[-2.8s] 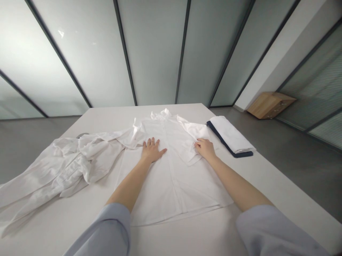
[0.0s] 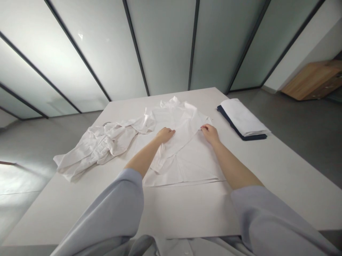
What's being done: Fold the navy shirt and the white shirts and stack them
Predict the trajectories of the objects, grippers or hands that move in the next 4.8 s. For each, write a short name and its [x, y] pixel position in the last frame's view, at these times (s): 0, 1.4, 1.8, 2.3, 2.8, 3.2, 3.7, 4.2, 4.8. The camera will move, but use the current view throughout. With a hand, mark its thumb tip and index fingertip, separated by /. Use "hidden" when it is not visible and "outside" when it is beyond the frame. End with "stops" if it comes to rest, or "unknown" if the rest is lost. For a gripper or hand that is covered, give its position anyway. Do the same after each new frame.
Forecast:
white collared shirt: [181, 141] [174, 142] [175, 143] [178, 150] [178, 152] [179, 153] [180, 153] [179, 150] [179, 149]
left hand: [173, 131]/[171, 134] [151, 151]/[152, 146] [158, 134]/[160, 131] [163, 133]/[161, 134] [161, 127]/[161, 134] [160, 126]/[161, 133] [161, 126]/[161, 134] [164, 129]/[162, 134] [165, 132]/[164, 133]
right hand: [202, 128]/[200, 129] [201, 129]/[199, 130] [197, 133]/[198, 127] [200, 124]/[201, 123] [193, 113]/[196, 111] [198, 109]/[200, 111] [196, 111]/[196, 112] [193, 123]/[197, 118] [192, 133]/[194, 126]

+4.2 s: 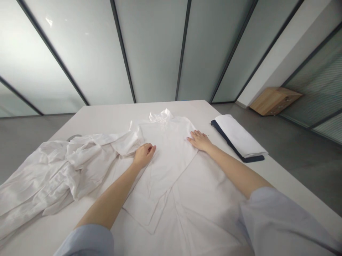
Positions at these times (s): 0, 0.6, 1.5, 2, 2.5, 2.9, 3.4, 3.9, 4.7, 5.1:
left hand: [155, 146]/[152, 153] [156, 149]/[154, 150] [167, 175]/[155, 153] [160, 166]/[156, 154] [144, 153]/[144, 151] [121, 142]/[123, 138] [109, 131]/[114, 126] [172, 148]/[171, 138] [145, 148]/[146, 145] [144, 151]/[146, 149]
right hand: [187, 137]/[190, 131] [186, 150]/[188, 141] [184, 153]/[186, 144] [184, 153]/[185, 145] [185, 153]/[185, 145] [185, 153]/[186, 145] [185, 152]/[185, 145] [193, 144]/[186, 145] [206, 141]/[203, 140] [203, 164]/[202, 167]

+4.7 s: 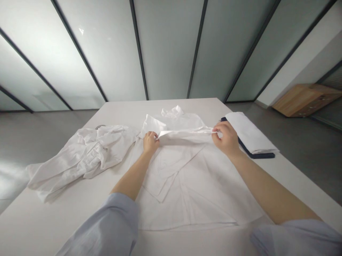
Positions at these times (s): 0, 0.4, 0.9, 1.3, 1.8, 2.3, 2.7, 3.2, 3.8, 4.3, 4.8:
left hand: [156, 140]/[158, 137] [155, 142]/[157, 140] [155, 142]/[157, 140] [156, 144]/[158, 137] [160, 146]/[160, 137] [150, 132]/[150, 126] [156, 131]/[153, 126] [158, 130]/[153, 125] [157, 123]/[151, 120] [149, 121]/[148, 119] [166, 137]/[160, 130]
right hand: [213, 135]/[210, 134] [208, 156]/[208, 159] [205, 152]/[208, 152] [215, 156]/[215, 152] [199, 145]/[198, 140] [200, 145]/[198, 142] [199, 145]/[199, 144] [204, 150]/[210, 156] [207, 155]/[211, 158] [210, 153]/[212, 154] [196, 148]/[197, 140]

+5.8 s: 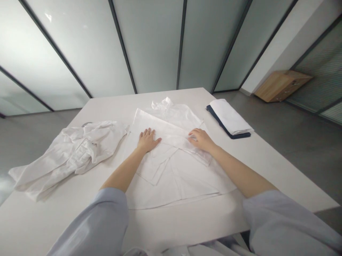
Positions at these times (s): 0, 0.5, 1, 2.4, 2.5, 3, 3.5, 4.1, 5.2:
white collared shirt: [172, 148] [172, 148] [172, 148] [170, 149] [170, 150] [170, 155] [169, 158] [167, 162] [166, 165]
left hand: [160, 139]/[155, 131] [160, 141]/[162, 135] [175, 149]/[176, 135] [156, 131]/[148, 125] [155, 131]/[147, 124] [155, 136]/[147, 128] [153, 140]/[145, 133] [156, 131]/[150, 125] [151, 120]/[151, 118]
right hand: [189, 140]/[188, 137] [191, 151]/[191, 154] [183, 140]/[182, 136] [176, 148]/[178, 137] [177, 149]/[180, 138] [178, 134]/[179, 128] [176, 138]/[179, 131] [172, 130]/[174, 124] [175, 117]/[173, 118]

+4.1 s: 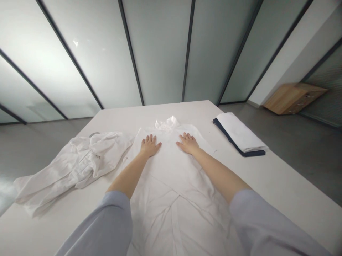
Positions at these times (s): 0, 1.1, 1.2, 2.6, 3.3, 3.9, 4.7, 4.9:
white collared shirt: [171, 178] [170, 181] [170, 180] [172, 181] [171, 180] [171, 180] [173, 164] [173, 158]
left hand: [160, 143]/[155, 137] [156, 132]/[157, 130] [156, 130]/[158, 129] [157, 130]/[157, 130] [164, 133]/[161, 128] [162, 134]/[155, 126] [170, 143]/[163, 135] [168, 137]/[163, 132]
right hand: [177, 143]/[180, 136] [180, 130]/[178, 130] [181, 127]/[178, 128] [182, 128]/[181, 130] [176, 130]/[176, 126] [179, 131]/[185, 126] [179, 145]/[178, 142] [175, 157]/[177, 149]

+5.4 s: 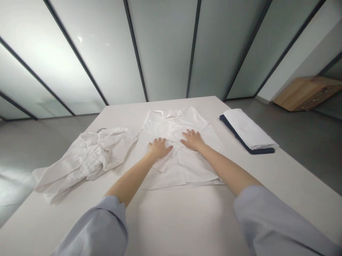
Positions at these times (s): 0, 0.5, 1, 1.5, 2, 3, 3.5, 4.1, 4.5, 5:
white collared shirt: [176, 142] [176, 135] [177, 135] [177, 135] [177, 134] [177, 135] [177, 135] [176, 135] [179, 136] [186, 150]
left hand: [172, 146]/[165, 140] [169, 142]/[163, 135] [172, 154]/[172, 148] [172, 155]/[172, 149] [174, 160]/[172, 149] [181, 167]/[180, 163] [182, 160]/[179, 160] [145, 168]/[156, 161] [133, 165]/[141, 159] [115, 146]/[119, 143]
right hand: [181, 141]/[182, 134] [184, 149]/[184, 141] [187, 156]/[186, 156] [187, 167]/[188, 167] [186, 163]/[185, 166] [183, 169]/[185, 164] [191, 161]/[187, 160] [216, 165]/[205, 160] [231, 161]/[220, 156] [270, 141]/[263, 138]

